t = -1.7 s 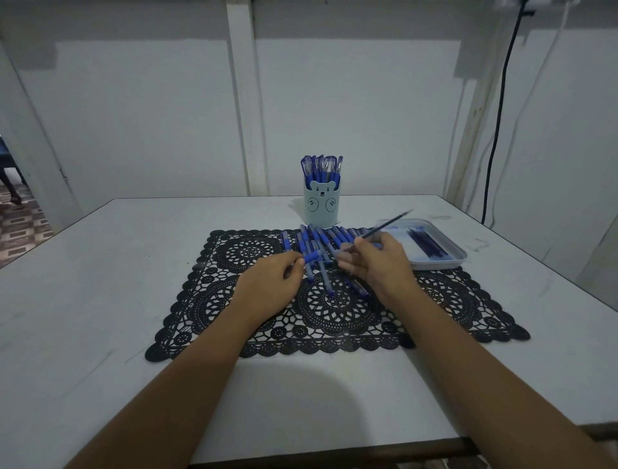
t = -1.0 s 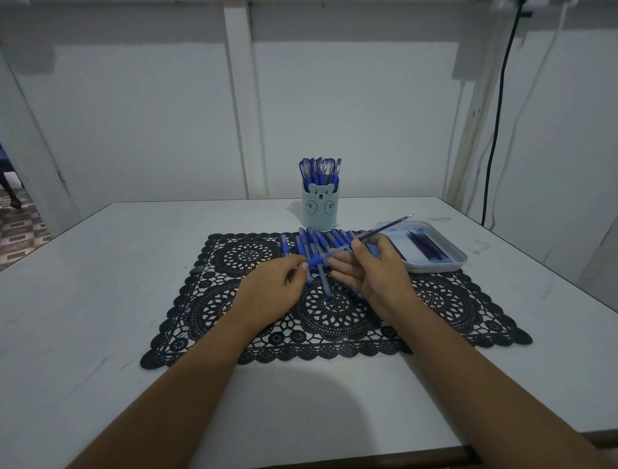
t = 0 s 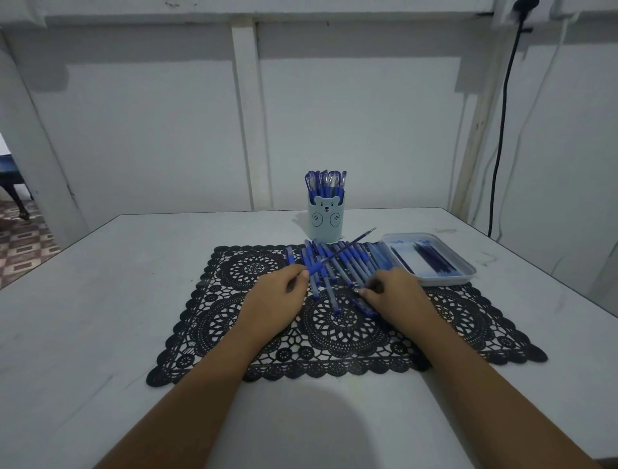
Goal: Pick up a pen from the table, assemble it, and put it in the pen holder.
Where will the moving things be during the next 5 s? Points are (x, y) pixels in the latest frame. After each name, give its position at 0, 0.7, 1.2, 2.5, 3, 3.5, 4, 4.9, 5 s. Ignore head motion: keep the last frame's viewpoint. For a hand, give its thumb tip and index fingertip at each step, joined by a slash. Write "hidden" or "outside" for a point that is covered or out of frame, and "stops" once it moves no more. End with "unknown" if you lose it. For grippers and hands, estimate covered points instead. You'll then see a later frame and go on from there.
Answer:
blue gel pen: (309, 271) (311, 274) (310, 274) (317, 278) (319, 281) (323, 289) (322, 289) (296, 267) (299, 269)
silver pen tip cone: (356, 290) (352, 289) (375, 256) (342, 269) (346, 269) (353, 284) (348, 284) (323, 258) (325, 260)
clear and blue pen cap: (364, 307) (364, 307) (364, 307) (364, 307) (364, 307) (364, 307) (364, 307) (355, 299) (363, 282)
left hand: (305, 268)/(312, 271) (307, 271)/(313, 271) (307, 271)/(313, 273) (315, 278)/(321, 274) (317, 279)/(323, 274) (322, 285)/(328, 283) (321, 285)/(328, 282) (297, 270)/(297, 263) (299, 271)/(301, 264)
right hand: (358, 286)/(365, 285) (347, 284)/(355, 280) (375, 257)/(373, 251) (346, 267)/(340, 267) (342, 274)/(346, 289) (350, 255)/(355, 291) (343, 273)/(349, 291) (343, 296)/(350, 292) (352, 274)/(356, 271)

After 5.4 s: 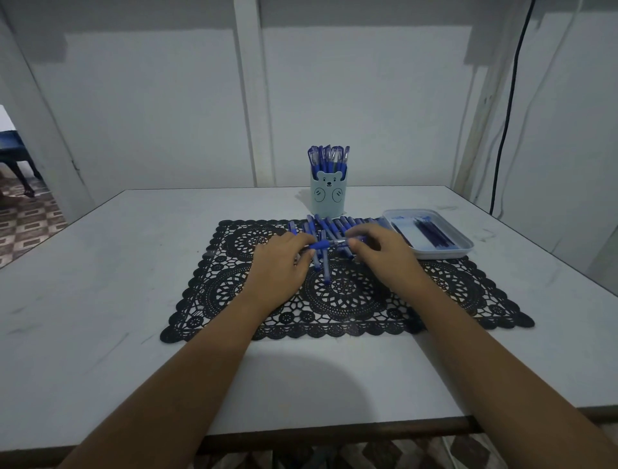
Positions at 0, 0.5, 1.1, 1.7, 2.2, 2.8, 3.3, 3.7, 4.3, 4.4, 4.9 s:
blue gel pen: (310, 247) (319, 253) (303, 134) (317, 164) hidden hidden hidden hidden hidden hidden hidden
clear and blue pen cap: (345, 242) (339, 249) (307, 101) (314, 150) hidden hidden hidden hidden hidden hidden hidden
blue gel pen: (297, 239) (297, 239) (297, 239) (297, 239) (297, 239) (313, 238) (323, 252) (318, 247) stops
clear and blue pen cap: hidden hidden (295, 226) (295, 226) (295, 226) (335, 236) (339, 259) (357, 247) (367, 269) stops
left hand: (312, 248)/(314, 241) (317, 250)/(323, 249) (306, 126)/(304, 122) (312, 154)/(312, 161) (300, 239)/(282, 243) (311, 241)/(309, 234) (325, 255)/(324, 257) (323, 251)/(322, 254) (326, 251)/(327, 252) (326, 250)/(330, 250) (325, 247)/(328, 252)
right hand: (349, 238)/(342, 234) (341, 246)/(332, 244) (347, 253)/(347, 236) (348, 252)/(345, 237) (348, 254)/(346, 238) (340, 249)/(343, 217) (336, 266)/(335, 261) (346, 241)/(346, 249) (352, 238)/(364, 265) (352, 238)/(361, 259) (348, 243)/(345, 245)

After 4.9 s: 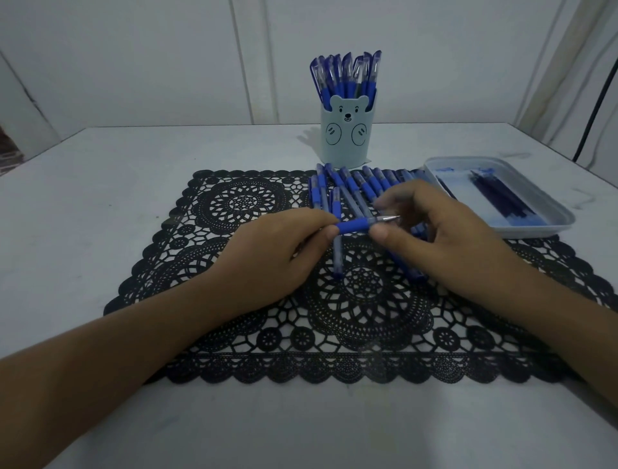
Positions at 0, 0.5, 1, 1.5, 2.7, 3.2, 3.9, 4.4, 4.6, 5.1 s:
blue gel pen: (327, 229) (327, 229) (318, 219) (326, 238) (293, 243) (291, 244) (302, 242) (300, 218) (300, 218) (314, 223)
silver pen tip cone: (387, 219) (388, 219) (411, 189) (404, 235) (365, 238) (392, 224) hidden hidden hidden hidden
empty translucent refill: hidden hidden (380, 199) (386, 237) hidden (361, 234) (356, 226) (426, 157) (433, 195) (420, 191)
left hand: (336, 222)/(342, 227) (336, 222)/(343, 228) (325, 211)/(331, 215) (338, 231)/(343, 232) (354, 241)/(351, 247) (341, 230)/(341, 242) (343, 226)/(345, 231) (320, 206)/(324, 200) (311, 210)/(320, 210) (332, 224)/(335, 213)
right hand: (377, 219)/(371, 221) (380, 212)/(376, 212) (412, 181)/(407, 184) (394, 231)/(381, 231) (361, 243)/(355, 246) (376, 231)/(381, 221) (365, 238)/(354, 227) (493, 145)/(487, 147) (470, 168)/(471, 171) (467, 194)/(472, 200)

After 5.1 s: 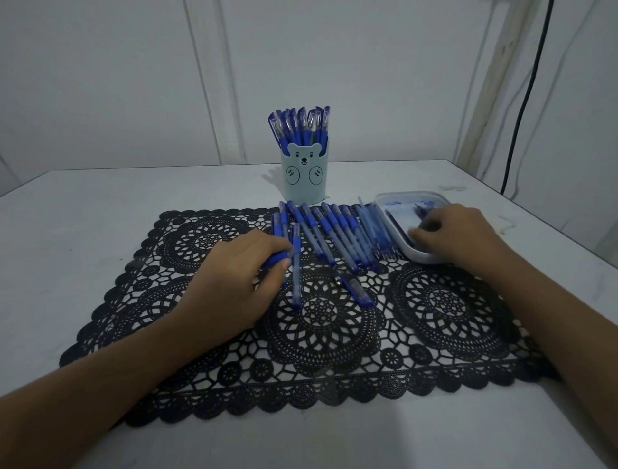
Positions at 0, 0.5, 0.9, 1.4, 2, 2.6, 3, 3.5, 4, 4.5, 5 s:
silver pen tip cone: hidden hidden hidden hidden hidden hidden hidden hidden (344, 244) (336, 244) (327, 244)
dark blue ink refill: hidden (421, 216) (405, 171) (365, 223) (362, 224) (365, 226) (369, 242) (326, 225) (327, 228) hidden hidden
left hand: (287, 260)/(291, 250) (292, 265)/(297, 251) (290, 261)/(296, 247) (290, 261)/(297, 249) (289, 259)/(296, 248) (285, 258)/(299, 249) (279, 249)/(293, 244) (281, 246)/(290, 236) (281, 248)/(291, 236) (280, 247)/(288, 234) (285, 251)/(293, 237)
right hand: (410, 226)/(415, 231) (409, 236)/(418, 240) (396, 184)/(390, 174) (337, 238)/(323, 232) (343, 240)/(325, 233) (342, 241)/(325, 235) (330, 252)/(315, 239) (327, 277)/(314, 251) (338, 239)/(334, 243) (337, 242)/(327, 187) (343, 248)/(323, 241)

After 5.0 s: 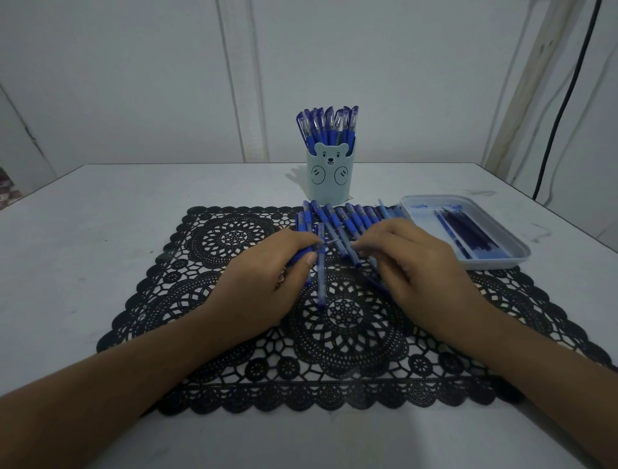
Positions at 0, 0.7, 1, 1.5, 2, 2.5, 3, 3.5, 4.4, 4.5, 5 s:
blue gel pen: (295, 257) (307, 267) (307, 267) (314, 280) (313, 280) (312, 281) (312, 282) (306, 281) (307, 272) (307, 271) (312, 279)
clear and blue pen cap: (378, 284) (378, 284) (378, 284) (378, 284) (378, 284) (378, 284) (378, 284) (377, 273) (376, 255) (382, 251) (352, 271)
silver pen tip cone: (355, 245) (347, 254) (345, 254) (343, 270) (346, 272) (345, 274) (349, 276) (347, 279) (342, 264) (340, 261) hidden
left hand: (313, 251)/(320, 236) (324, 265)/(333, 252) (324, 264)/(332, 252) (334, 276)/(345, 268) (332, 276)/(343, 264) (332, 276)/(345, 266) (334, 279)/(345, 268) (337, 280)/(343, 274) (328, 271)/(336, 256) (327, 269)/(333, 254) (328, 273)/(341, 267)
right hand: (372, 249)/(352, 241) (350, 258)/(347, 248) (353, 256)/(351, 247) (335, 269)/(353, 282) (348, 263)/(358, 286) (342, 274)/(345, 283) (338, 278)/(345, 284) (343, 269)/(368, 300) (357, 258)/(356, 254) (362, 252)/(358, 250) (345, 277)/(333, 266)

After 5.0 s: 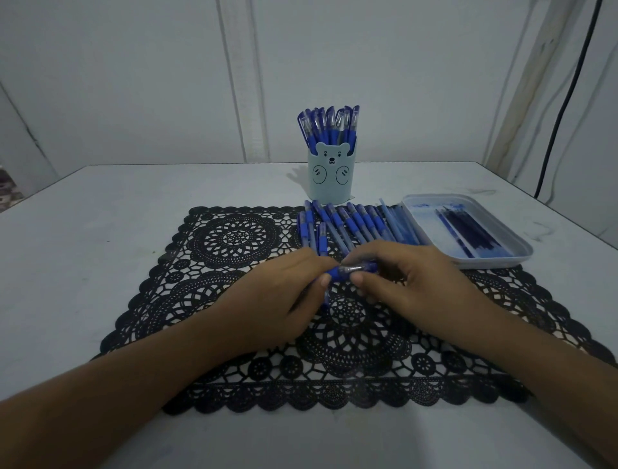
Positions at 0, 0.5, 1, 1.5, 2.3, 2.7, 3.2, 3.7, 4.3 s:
blue gel pen: (315, 278) (316, 283) (290, 204) (324, 71) hidden hidden hidden hidden hidden
clear and blue pen cap: (355, 270) (347, 281) (325, 180) (319, 40) hidden hidden hidden hidden hidden
blue gel pen: (305, 243) (305, 243) (305, 243) (305, 243) (305, 243) (282, 257) (321, 271) (323, 274) (314, 259)
left hand: (330, 272)/(343, 267) (325, 275)/(328, 282) (319, 186)/(320, 179) (328, 53)/(324, 51) (314, 229)/(293, 238) (297, 244)/(282, 241) (321, 274)/(315, 266) (327, 276)/(320, 279) (318, 263)/(316, 260)
right hand: (347, 276)/(335, 266) (341, 286)/(333, 277) (353, 261)/(353, 224) (357, 261)/(353, 229) (356, 262)/(350, 231) (355, 263)/(351, 232) (334, 285)/(334, 264) (338, 284)/(341, 278) (370, 239)/(384, 276)

